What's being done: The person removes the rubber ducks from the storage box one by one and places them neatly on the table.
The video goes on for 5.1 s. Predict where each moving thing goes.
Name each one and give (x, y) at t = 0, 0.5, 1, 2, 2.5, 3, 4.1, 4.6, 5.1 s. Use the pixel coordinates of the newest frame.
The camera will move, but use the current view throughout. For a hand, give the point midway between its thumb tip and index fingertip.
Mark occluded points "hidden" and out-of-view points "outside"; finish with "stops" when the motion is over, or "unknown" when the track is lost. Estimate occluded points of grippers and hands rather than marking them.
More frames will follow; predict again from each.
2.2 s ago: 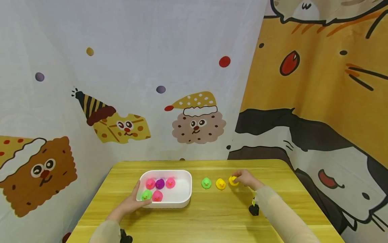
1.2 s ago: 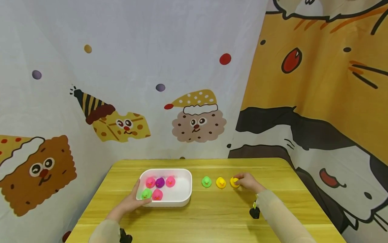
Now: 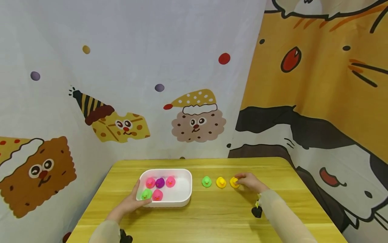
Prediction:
right hand: (237, 181) (232, 171) (212, 170) (180, 172) (173, 174) (171, 177) (169, 182) (170, 183) (168, 179)

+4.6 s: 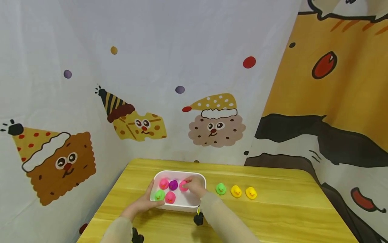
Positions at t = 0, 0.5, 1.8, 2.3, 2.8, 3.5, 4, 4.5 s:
pink rubber duck: (184, 186) (182, 182) (198, 173) (209, 171) (221, 170) (234, 171) (242, 172) (248, 174)
right hand: (184, 186) (182, 182) (198, 172) (211, 170) (223, 170) (237, 170) (244, 171) (250, 173)

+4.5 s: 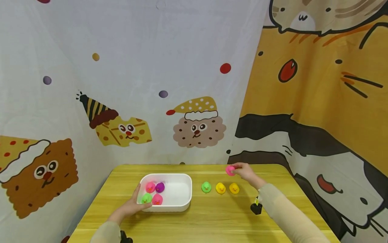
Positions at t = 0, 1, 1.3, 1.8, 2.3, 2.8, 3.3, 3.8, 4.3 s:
pink rubber duck: (230, 170) (243, 177) (245, 179) (247, 183) (248, 186) stops
right hand: (232, 169) (245, 176) (247, 178) (250, 182) (250, 185) (250, 187) (251, 187) (248, 181) (239, 176)

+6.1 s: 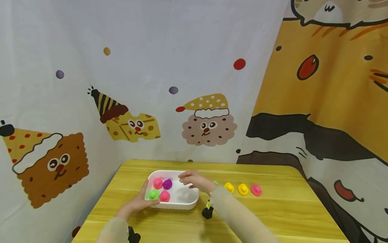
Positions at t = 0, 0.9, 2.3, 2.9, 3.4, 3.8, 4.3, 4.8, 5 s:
pink rubber duck: (164, 196) (164, 196) (165, 197) (165, 196) (168, 192) (171, 187) (177, 184) (184, 182) (188, 181)
right hand: (179, 180) (166, 190) (163, 197) (163, 197) (167, 192) (170, 187) (176, 185) (183, 182) (187, 182)

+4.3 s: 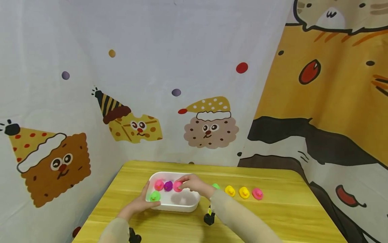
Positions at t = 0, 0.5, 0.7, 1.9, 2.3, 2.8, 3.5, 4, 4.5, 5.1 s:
pink rubber duck: (178, 186) (185, 184) (189, 183) (206, 183) (210, 186) (214, 191) (216, 199) (216, 202) stops
right hand: (177, 187) (184, 184) (188, 184) (207, 183) (211, 186) (215, 190) (218, 198) (218, 202) stops

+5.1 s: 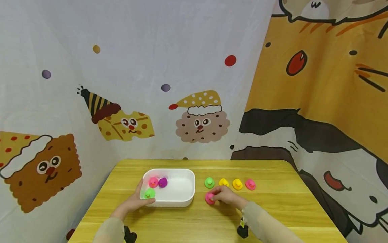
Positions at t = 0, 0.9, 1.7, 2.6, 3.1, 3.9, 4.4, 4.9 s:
right hand: (211, 198) (201, 179) (177, 175) (165, 180) (162, 183) (161, 187) (162, 190) (163, 190)

